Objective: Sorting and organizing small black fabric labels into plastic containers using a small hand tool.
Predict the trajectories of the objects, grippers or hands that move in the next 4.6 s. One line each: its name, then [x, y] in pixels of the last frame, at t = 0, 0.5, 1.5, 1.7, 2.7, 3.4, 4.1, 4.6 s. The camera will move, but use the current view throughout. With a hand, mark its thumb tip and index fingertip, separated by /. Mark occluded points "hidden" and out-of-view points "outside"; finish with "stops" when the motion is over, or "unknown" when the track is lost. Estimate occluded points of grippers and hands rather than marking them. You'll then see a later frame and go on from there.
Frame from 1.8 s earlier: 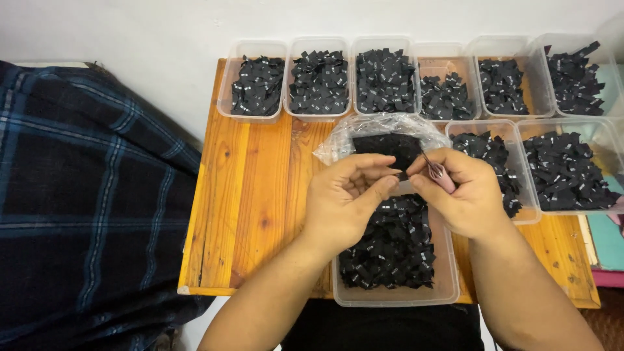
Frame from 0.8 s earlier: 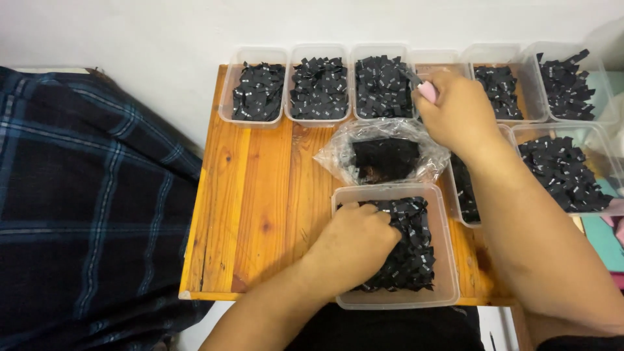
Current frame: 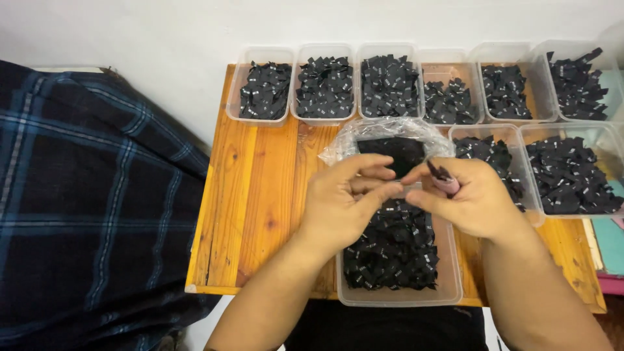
pink thread snips: [442, 178] [423, 185] [427, 174] [428, 176] [423, 186] stops
small black fabric label: [400, 181] [401, 173] [379, 162] [381, 162] [381, 170] [382, 170] [387, 172] [387, 172]
left hand: [395, 187]/[386, 159] [388, 173]/[381, 150] [376, 164]/[373, 154] [379, 166]/[377, 156] [379, 170]/[382, 169] [379, 168]/[383, 170] [384, 172]/[385, 169] [387, 172]/[388, 167]
right hand: [406, 199]/[405, 185] [392, 189]/[392, 186] [419, 176]/[414, 156] [420, 179]/[416, 165] [415, 185]/[414, 176] stops

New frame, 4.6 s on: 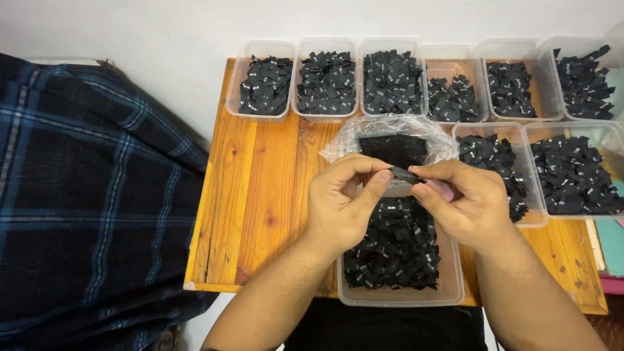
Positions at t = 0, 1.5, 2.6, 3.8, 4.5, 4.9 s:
pink thread snips: [429, 183] [430, 187] [429, 187] [437, 169] [442, 178] [448, 181]
left hand: [391, 171]/[392, 166] [390, 174]/[393, 176] [394, 179]/[395, 183] [381, 168]/[378, 148] [393, 175]/[390, 162] [398, 178]/[391, 173]
right hand: [419, 183]/[419, 175] [416, 185]/[417, 177] [416, 187]/[416, 178] [420, 176]/[426, 153] [413, 186]/[413, 171] [411, 185]/[414, 175]

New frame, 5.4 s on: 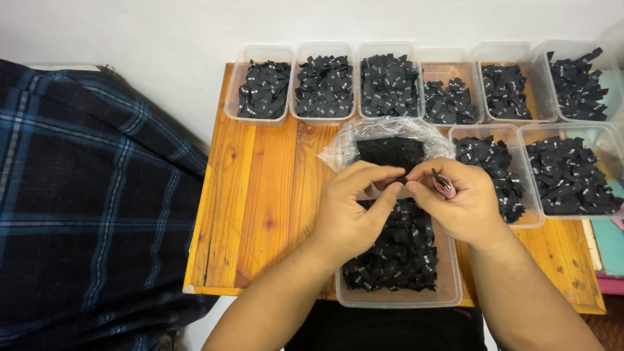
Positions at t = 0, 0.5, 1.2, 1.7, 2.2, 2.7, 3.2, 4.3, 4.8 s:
pink thread snips: [443, 184] [426, 169] [416, 186] [418, 187] [418, 187] [418, 187] [420, 184] [428, 193] [446, 180]
small black fabric label: [402, 179] [384, 164] [375, 169] [377, 170] [377, 170] [378, 170] [379, 170] [369, 153] [405, 187]
left hand: [402, 184]/[406, 174] [380, 166]/[382, 156] [373, 169]/[374, 164] [375, 171]/[377, 167] [375, 171]/[376, 167] [376, 172]/[377, 168] [378, 171]/[378, 164] [367, 165]/[370, 148] [395, 187]/[401, 175]
right hand: [409, 184]/[408, 178] [426, 171]/[407, 170] [408, 185]/[403, 184] [407, 188]/[406, 187] [407, 188]/[406, 185] [408, 188]/[407, 187] [413, 183]/[409, 183] [411, 202]/[422, 188] [414, 188]/[418, 175]

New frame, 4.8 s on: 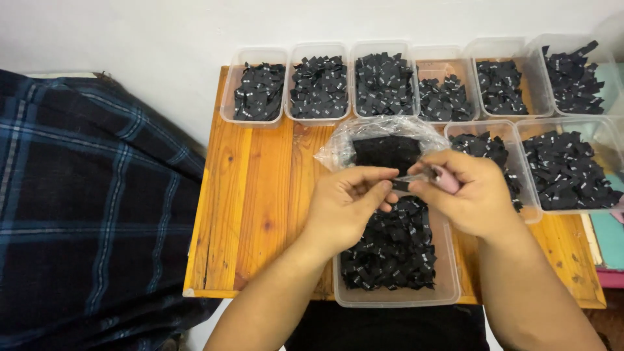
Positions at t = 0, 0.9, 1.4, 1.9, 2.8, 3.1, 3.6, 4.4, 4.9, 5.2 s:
pink thread snips: [441, 176] [506, 155] [504, 143] [440, 183] [412, 204] [443, 182] [438, 180] [434, 176] [424, 170] [423, 178]
small black fabric label: hidden hidden hidden [397, 184] [395, 177] [391, 176] [397, 181] [398, 176] [384, 169] [383, 172]
left hand: [389, 185]/[395, 173] [391, 236]/[393, 229] [398, 220]/[413, 210] [392, 182]/[389, 164] [396, 184]/[392, 172] [389, 180]/[387, 171] [391, 181]/[394, 176] [397, 180]/[396, 172] [381, 172]/[382, 164] [381, 174]/[380, 165]
right hand: [409, 185]/[412, 172] [498, 165]/[525, 180] [489, 153]/[481, 146] [410, 200]/[411, 177] [402, 191]/[396, 185] [414, 179]/[411, 169] [403, 180]/[403, 175] [404, 174]/[406, 169] [420, 170]/[407, 163] [416, 181]/[408, 172]

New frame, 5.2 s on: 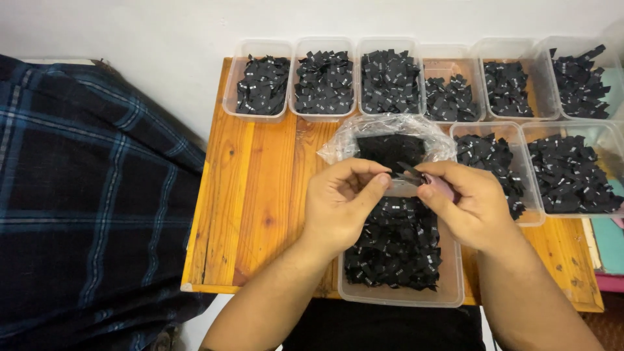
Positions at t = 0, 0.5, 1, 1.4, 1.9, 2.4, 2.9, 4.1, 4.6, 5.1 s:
pink thread snips: [430, 181] [430, 186] [429, 188] [429, 189] [434, 184] [434, 182] [435, 181] [444, 196] [444, 193] [449, 193]
small black fabric label: [390, 174] [391, 173] [390, 175] [390, 176] [389, 171] [384, 170] [391, 175] [408, 192] stops
left hand: [388, 175]/[387, 167] [390, 177]/[390, 171] [389, 178]/[390, 173] [390, 178]/[390, 173] [386, 174]/[385, 164] [385, 175]/[386, 163] [389, 177]/[387, 167] [410, 195]/[415, 184] [406, 193]/[408, 185] [406, 194]/[407, 187]
right hand: [422, 184]/[414, 175] [418, 188]/[413, 180] [416, 190]/[412, 182] [415, 188]/[412, 183] [422, 183]/[417, 180] [423, 185]/[420, 177] [424, 183]/[420, 174] [414, 197]/[418, 191] [414, 193]/[418, 188] [417, 191]/[422, 188]

